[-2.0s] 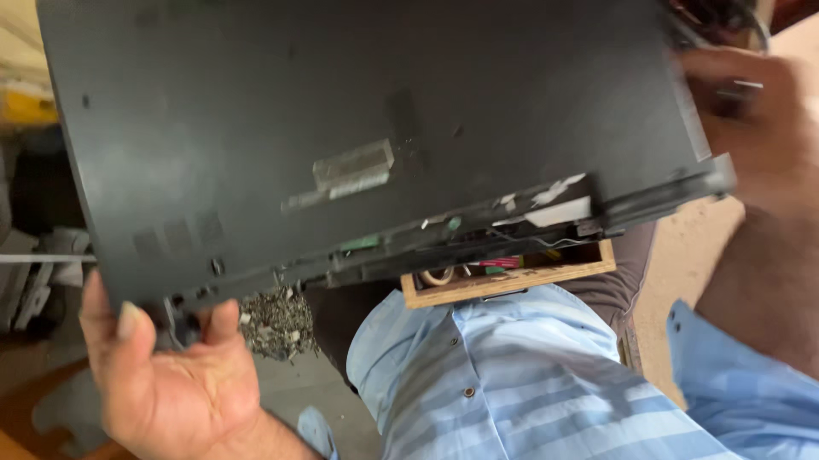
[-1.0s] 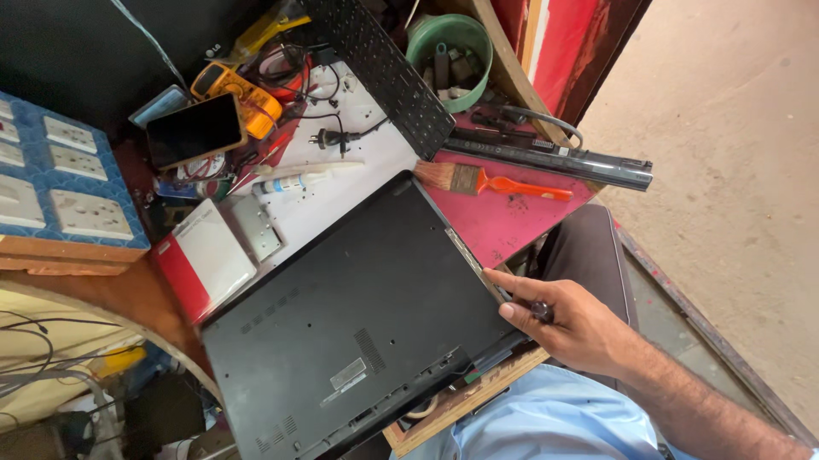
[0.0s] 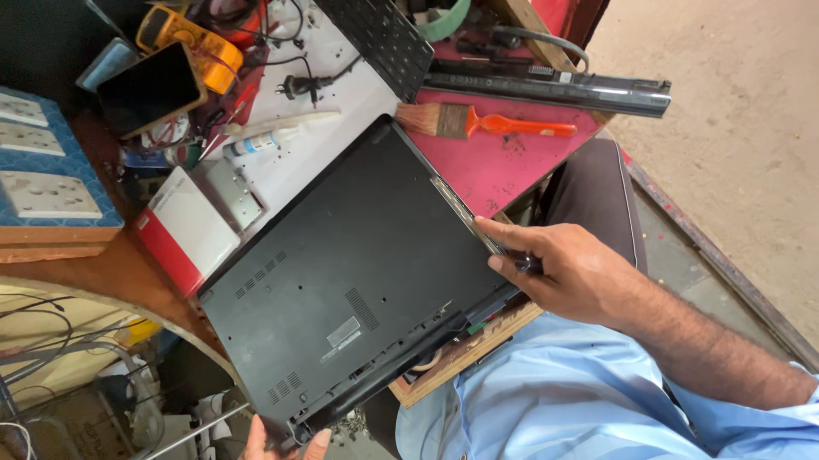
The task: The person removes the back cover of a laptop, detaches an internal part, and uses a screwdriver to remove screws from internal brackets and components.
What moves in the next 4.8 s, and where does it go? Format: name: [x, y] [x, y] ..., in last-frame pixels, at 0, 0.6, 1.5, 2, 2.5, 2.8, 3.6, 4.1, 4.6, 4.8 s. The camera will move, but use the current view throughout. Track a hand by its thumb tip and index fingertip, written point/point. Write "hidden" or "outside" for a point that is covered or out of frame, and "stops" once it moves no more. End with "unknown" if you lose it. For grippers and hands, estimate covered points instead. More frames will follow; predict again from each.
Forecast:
black laptop back cover: [346, 277] [349, 274] [341, 274] [338, 267] [337, 273] [334, 274] [318, 265] [220, 245] [224, 241] [227, 237]
laptop body with motherboard: [397, 362] [392, 365] [385, 364] [384, 367] [382, 363] [380, 365] [308, 374] stops
small black-handled screwdriver: [527, 264] [535, 276] [531, 265] [525, 265] [527, 272] [531, 272] [535, 258] [456, 183] [452, 171] [453, 170]
left hand: [315, 427]/[277, 393] [315, 427]/[294, 402] [295, 431]/[270, 408] [286, 442]/[254, 419] [296, 440]/[256, 424] [296, 435]/[262, 419] [267, 443]/[225, 419] [223, 410]/[164, 401] [235, 392]/[178, 385] [238, 391]/[183, 384]
right hand: [495, 270]/[473, 220] [499, 280]/[477, 228] [487, 268]/[466, 227] [484, 273]/[460, 228] [488, 276]/[465, 230] [492, 276]/[469, 230] [497, 281]/[466, 226] [426, 227]/[401, 160] [424, 212]/[408, 148] [426, 212]/[413, 147]

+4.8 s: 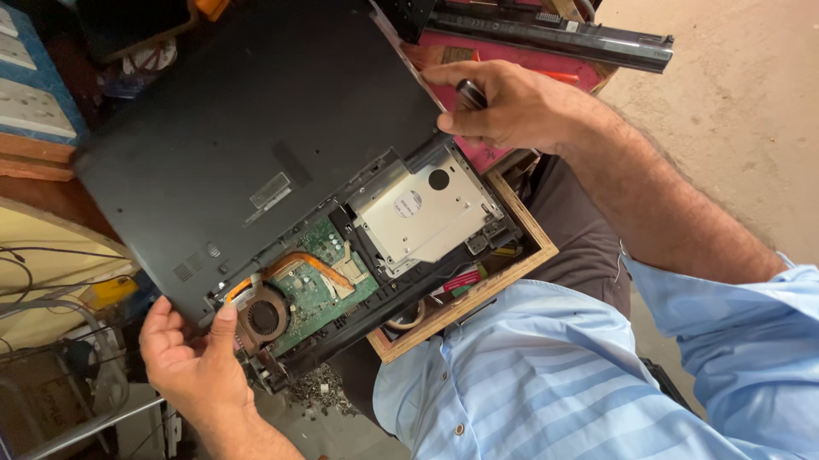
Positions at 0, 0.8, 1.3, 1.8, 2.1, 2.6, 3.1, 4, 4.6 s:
black laptop back cover: [253, 121] [262, 163] stops
laptop body with motherboard: [322, 240] [322, 240] [320, 255] [321, 260] [319, 259] [326, 254] [332, 253] [321, 267] [321, 267]
silver optical drive: [422, 211] [422, 211] [419, 228] [422, 230] [417, 227] [418, 227] [421, 227] [416, 231] [414, 233]
small black-handled screwdriver: [471, 95] [565, 265] [543, 264] [552, 269] [554, 243] [551, 242] [555, 223] [523, 195] [521, 201]
left hand: [231, 306]/[174, 294] [302, 317]/[250, 308] [469, 290]/[451, 247] [451, 284]/[447, 252] [451, 286]/[444, 252] [481, 293]/[457, 241] [440, 279]/[415, 244] [426, 290]/[341, 260] [424, 295]/[338, 268]
right hand: [443, 129]/[434, 74] [516, 288]/[509, 225] [518, 274]/[517, 244] [511, 275]/[519, 249] [514, 280]/[506, 213] [509, 282]/[499, 232] [513, 263]/[497, 210] [483, 230]/[466, 175] [483, 234]/[467, 179]

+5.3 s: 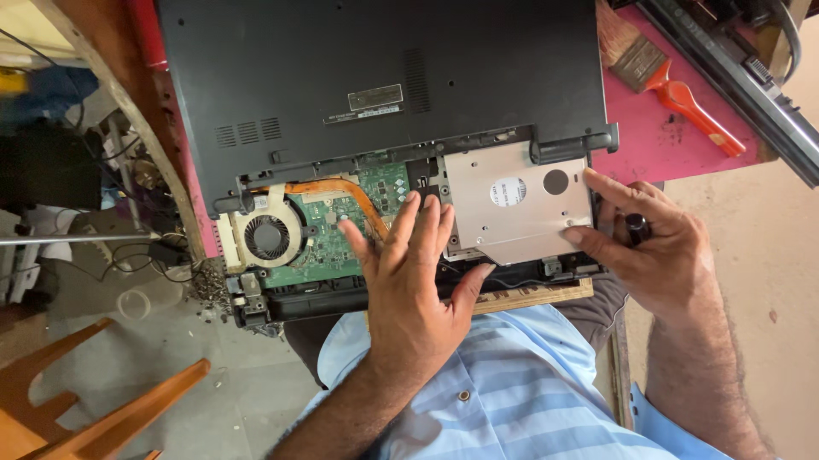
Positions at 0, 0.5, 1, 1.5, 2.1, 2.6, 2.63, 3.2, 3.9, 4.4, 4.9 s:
small black-handled screwdriver: [636, 227] [639, 230] [625, 244] [666, 248] [621, 272] [620, 255] [619, 253] [637, 284] [632, 243] [644, 259] [637, 292]
left hand: [489, 269]/[432, 205] [489, 270]/[445, 209] [487, 266]/[432, 210] [480, 264]/[434, 213] [540, 315]/[525, 249] [530, 307]/[523, 251] [530, 307]/[524, 251] [528, 297]/[524, 247] [529, 286]/[521, 237] [524, 279]/[522, 255] [531, 292]/[516, 256]
right hand: [570, 238]/[590, 179] [574, 243]/[593, 184] [566, 253]/[583, 192] [604, 252]/[614, 203] [564, 274]/[595, 225] [566, 255]/[603, 232] [567, 255]/[603, 231] [587, 273]/[590, 269] [580, 248]/[613, 235] [593, 256]/[602, 232] [580, 269]/[590, 258]

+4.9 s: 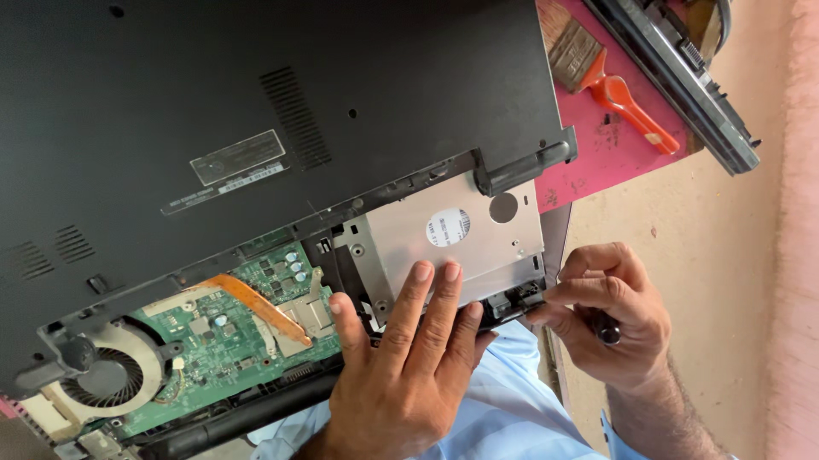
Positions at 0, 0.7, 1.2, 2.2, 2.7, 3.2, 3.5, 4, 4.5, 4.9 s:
silver optical drive: [454, 236] [452, 234] [459, 229] [500, 240] [514, 247] [493, 220] [473, 236] [481, 232] [486, 247] [473, 248]
small black-handled screwdriver: [604, 328] [585, 279] [591, 289] [539, 296] [574, 301] [609, 276] [583, 265] [583, 273] [588, 304] [556, 310]
left hand: [490, 342]/[468, 300] [487, 338]/[465, 298] [475, 338]/[472, 279] [497, 304]/[508, 266] [480, 327]/[443, 272] [453, 354]/[397, 292] [462, 355]/[395, 275] [466, 340]/[399, 276] [512, 366]/[488, 315] [543, 342]/[537, 289]
right hand: [537, 298]/[551, 292] [535, 282]/[548, 244] [543, 281]/[533, 241] [524, 295]/[507, 254] [543, 295]/[559, 231] [566, 277]/[570, 209] [547, 269]/[549, 190] [544, 277]/[549, 199] [554, 306]/[560, 238] [533, 315]/[528, 255]

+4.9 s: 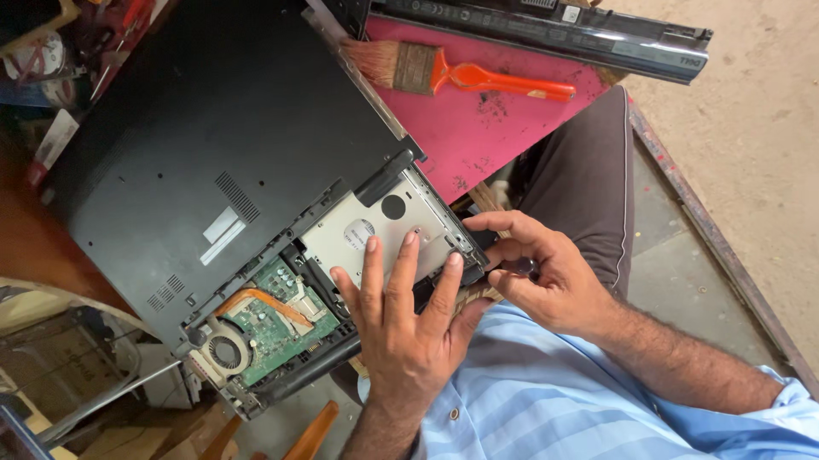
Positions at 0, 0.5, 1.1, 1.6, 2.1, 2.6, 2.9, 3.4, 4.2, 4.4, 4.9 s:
silver optical drive: [377, 239] [377, 240] [373, 240] [376, 245] [376, 245] [376, 245] [375, 248] [385, 250] [374, 258] [376, 256] [368, 255]
small black-handled screwdriver: [518, 268] [515, 272] [582, 221] [587, 209] [606, 200] [602, 203] [560, 223] [500, 241] [482, 250] [487, 243] [479, 249]
left hand: [489, 302]/[458, 256] [490, 300]/[456, 255] [490, 308]/[453, 262] [475, 378]/[458, 362] [480, 372]/[461, 350] [377, 290]/[340, 271] [362, 294]/[286, 278] [354, 304]/[272, 293] stops
right hand: [496, 278]/[470, 225] [496, 282]/[466, 226] [557, 223]/[532, 202] [584, 176]/[562, 189] [610, 173]/[592, 189] [599, 189]/[585, 204] [532, 238]/[520, 242] [466, 248]/[453, 225] [455, 255]/[428, 232] [453, 245]/[429, 222] [449, 250]/[422, 224]

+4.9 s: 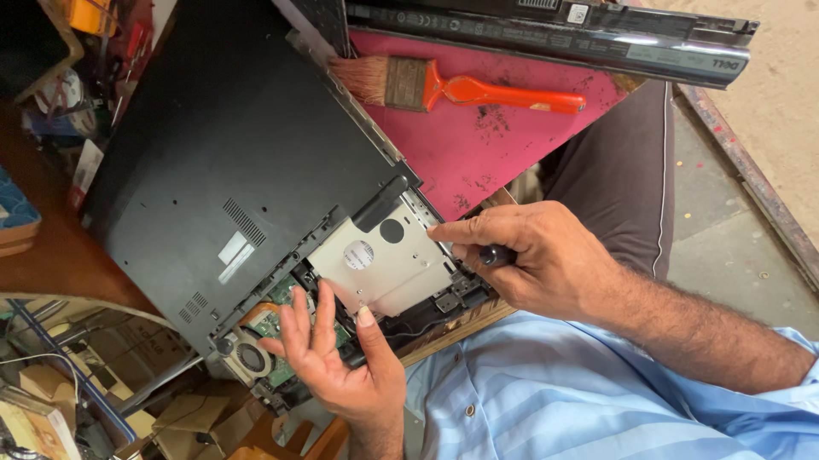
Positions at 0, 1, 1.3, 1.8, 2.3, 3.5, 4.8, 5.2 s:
silver optical drive: [380, 262] [383, 257] [374, 254] [374, 242] [371, 230] stops
small black-handled screwdriver: [494, 256] [508, 247] [511, 231] [516, 213] [527, 177] [461, 103] [433, 87] [434, 85]
left hand: [366, 313]/[289, 308] [369, 314]/[295, 308] [370, 317]/[295, 318] [319, 337]/[258, 332] [292, 369]/[250, 365] [330, 397]/[300, 388] [345, 384]/[320, 378] [349, 388]/[324, 381]
right hand: [462, 257]/[434, 231] [464, 250]/[441, 220] [467, 239]/[446, 208] [470, 217]/[451, 190] [478, 182]/[469, 149] [476, 116]/[461, 88] [438, 109]/[429, 59] [440, 106]/[441, 68]

